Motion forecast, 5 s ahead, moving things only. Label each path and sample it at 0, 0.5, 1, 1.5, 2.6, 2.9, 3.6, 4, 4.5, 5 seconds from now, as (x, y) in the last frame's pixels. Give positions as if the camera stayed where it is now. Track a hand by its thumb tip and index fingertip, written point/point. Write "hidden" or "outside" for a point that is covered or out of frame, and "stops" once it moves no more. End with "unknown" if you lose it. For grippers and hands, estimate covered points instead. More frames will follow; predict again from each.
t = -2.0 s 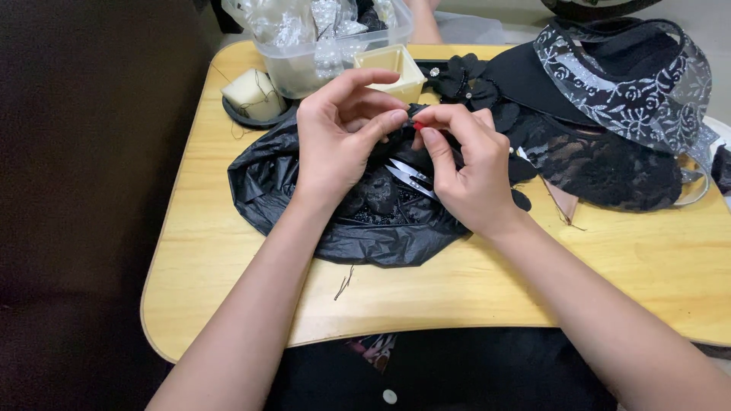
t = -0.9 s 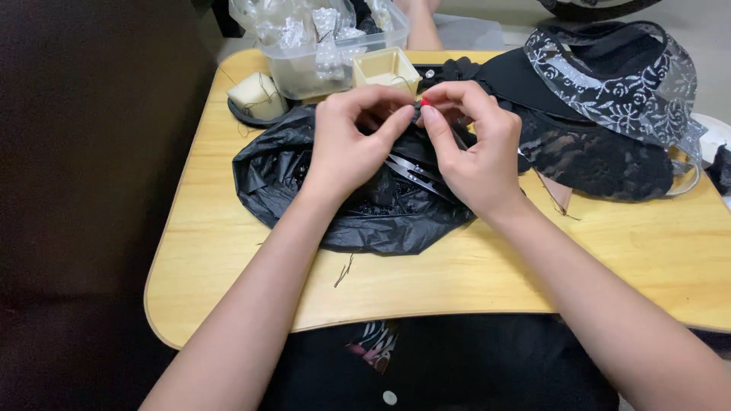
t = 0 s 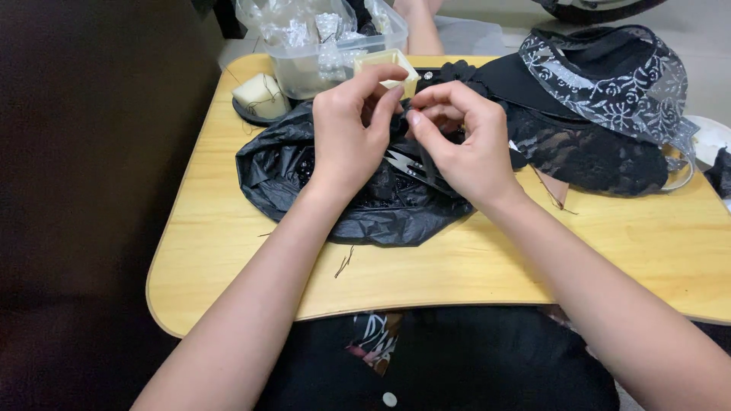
red needle threader with clear handle: (427, 135) (427, 155) (432, 157) (431, 159) (435, 158) (449, 156) (444, 154) (449, 153) (451, 157) (468, 142)
left hand: (394, 93)/(405, 75) (409, 106)/(420, 90) (409, 108)/(414, 89) (408, 105)/(410, 102) (408, 96)/(409, 101) (417, 98)/(414, 103) (402, 101)/(403, 93) (406, 107)/(408, 103) (388, 97)/(388, 96) (417, 128)/(424, 121)
right hand: (415, 121)/(414, 107) (427, 105)/(420, 109) (430, 108)/(426, 115) (424, 109)/(419, 117) (424, 103)/(418, 107) (425, 103)/(423, 100) (433, 109)/(425, 107) (430, 108)/(425, 108) (435, 108)/(428, 105) (473, 79)/(465, 77)

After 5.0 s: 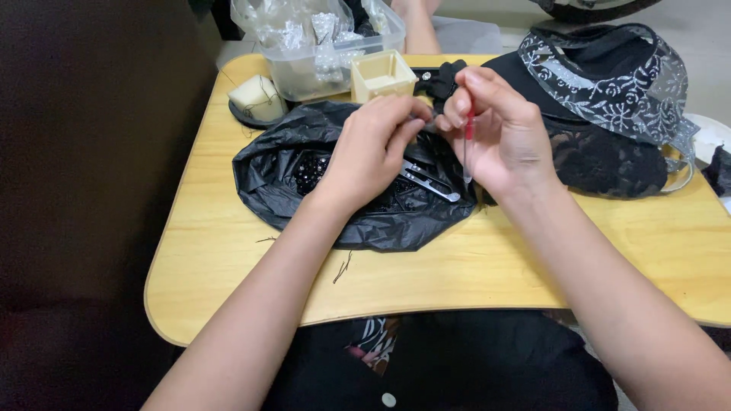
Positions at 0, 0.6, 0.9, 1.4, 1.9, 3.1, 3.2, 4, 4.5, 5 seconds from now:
red needle threader with clear handle: (468, 139) (491, 136) (502, 134) stops
sewing needle with black thread: hidden hidden hidden (415, 117) (415, 88) hidden hidden hidden hidden hidden
left hand: (417, 125)/(424, 118) (398, 112)/(402, 120) (396, 100)/(408, 106) (408, 101)/(428, 98) (390, 76)/(413, 83) (285, 60)/(303, 67) (287, 59)/(302, 66) (462, 99)/(468, 124) (466, 88)/(483, 90) (440, 85)/(457, 85)
right hand: (474, 76)/(465, 73) (501, 89)/(496, 85) (444, 108)/(442, 98) (418, 120)/(416, 115) (441, 109)/(445, 112) (546, 70)/(547, 73) (551, 71)/(550, 73) (563, 32)/(568, 42) (573, 46)/(576, 51) (590, 87)/(599, 91)

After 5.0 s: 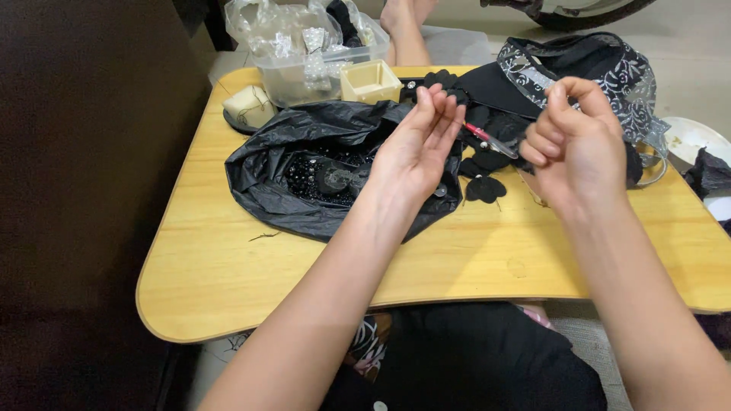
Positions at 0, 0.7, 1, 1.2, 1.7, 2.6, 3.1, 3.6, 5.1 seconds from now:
metal thread snips: (437, 190) (437, 190) (437, 190) (407, 186) (416, 184) (440, 136) (449, 127) (447, 134) (426, 184)
sewing needle with black thread: hidden hidden hidden (421, 141) (405, 152) (409, 155) (414, 149) (426, 154) (412, 162)
left hand: (420, 90)/(436, 91) (402, 102)/(416, 108) (419, 124)/(425, 130) (413, 132)/(418, 136) (397, 144)/(397, 144) (394, 156)/(406, 164) (398, 149)/(402, 161) (424, 161)/(424, 147) (403, 158)/(403, 161)
right hand: (553, 87)/(561, 90) (564, 151)/(565, 150) (489, 153)/(484, 146) (412, 202)/(411, 181) (447, 182)/(441, 184) (416, 153)/(410, 151) (427, 148)/(425, 147) (425, 154)/(428, 155) (418, 150)/(420, 185)

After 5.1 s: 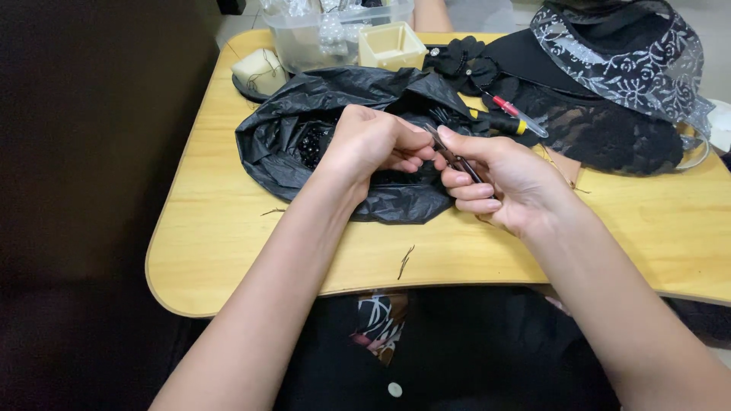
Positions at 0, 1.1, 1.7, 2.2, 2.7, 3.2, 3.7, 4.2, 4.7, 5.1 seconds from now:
metal thread snips: (459, 163) (434, 83) hidden hidden hidden hidden hidden hidden hidden hidden
sewing needle with black thread: (434, 140) (417, 90) hidden hidden hidden (412, 94) (435, 108) (447, 103) (437, 93) (451, 94)
left hand: (425, 136)/(424, 139) (400, 91)/(415, 91) (255, 59)/(259, 39) (231, 59)/(238, 53) (260, 72)/(267, 68) (397, 101)/(401, 93) (428, 118)/(432, 115) (416, 113)/(420, 108) (417, 92)/(419, 84) (438, 112)/(441, 105)
right hand: (443, 128)/(443, 165) (438, 53)/(414, 82) (515, 94)/(518, 112) (577, 61)/(568, 68) (607, 41)/(588, 64) (458, 113)/(456, 107) (443, 122)/(441, 98) (468, 102)/(466, 99) (476, 108)/(458, 74) (462, 99)/(449, 91)

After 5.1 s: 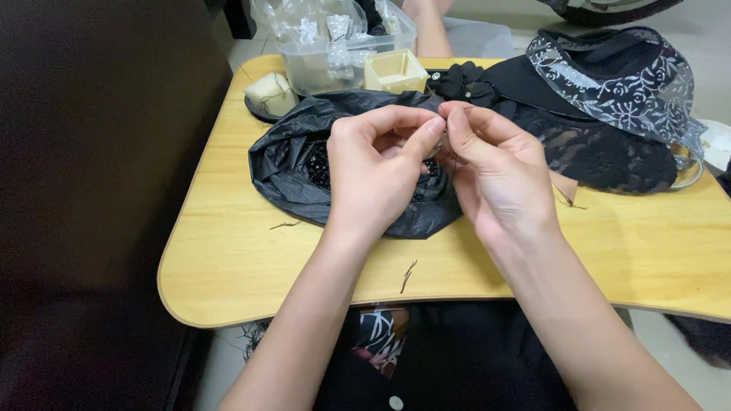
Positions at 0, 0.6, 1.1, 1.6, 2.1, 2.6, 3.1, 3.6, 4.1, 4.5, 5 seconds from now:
sewing needle with black thread: (448, 113) (454, 117) (464, 131) (473, 133) (472, 121) (471, 113) (471, 105) (456, 105) (472, 119) (462, 123) (450, 128)
left hand: (436, 129)/(439, 123) (431, 128)/(432, 126) (418, 134)/(423, 130) (425, 136)/(430, 131) (436, 138)/(436, 138) (427, 159)/(433, 155) (461, 120)/(462, 104) (456, 122)/(457, 110) (468, 140)/(462, 140) (355, 180)/(354, 181) (333, 167)/(338, 161)
right hand: (458, 117)/(447, 109) (462, 118)/(465, 113) (470, 135)/(473, 138) (485, 130)/(487, 143) (480, 122)/(480, 129) (519, 89)/(531, 108) (476, 107)/(474, 123) (464, 111)/(457, 124) (486, 112)/(485, 109) (667, 51)/(650, 66) (665, 61)/(634, 78)

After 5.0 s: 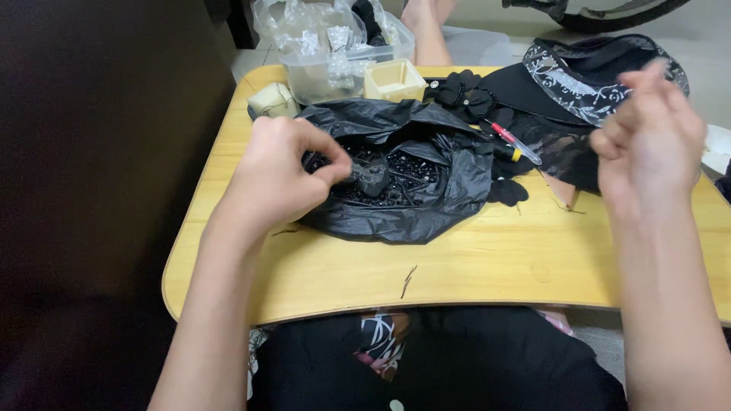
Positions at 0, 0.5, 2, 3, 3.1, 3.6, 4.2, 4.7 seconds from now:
black fabric bow with rhinestone center: (364, 176) hidden hidden (365, 179) (364, 168) (419, 112) (430, 102) (428, 111)
left hand: (335, 171)/(341, 165) (402, 155)/(402, 153) (420, 144)/(418, 144) (340, 182)/(353, 169) (343, 170)/(351, 161) (405, 113)/(417, 108) (374, 88)/(391, 100) (395, 112)/(396, 112)
right hand: (664, 63)/(633, 80) (423, 157)/(420, 162) (445, 152)/(444, 146) (676, 85)/(662, 90) (641, 92)/(633, 94) (451, 83)/(447, 89) (456, 85)/(454, 100) (474, 76)/(460, 103)

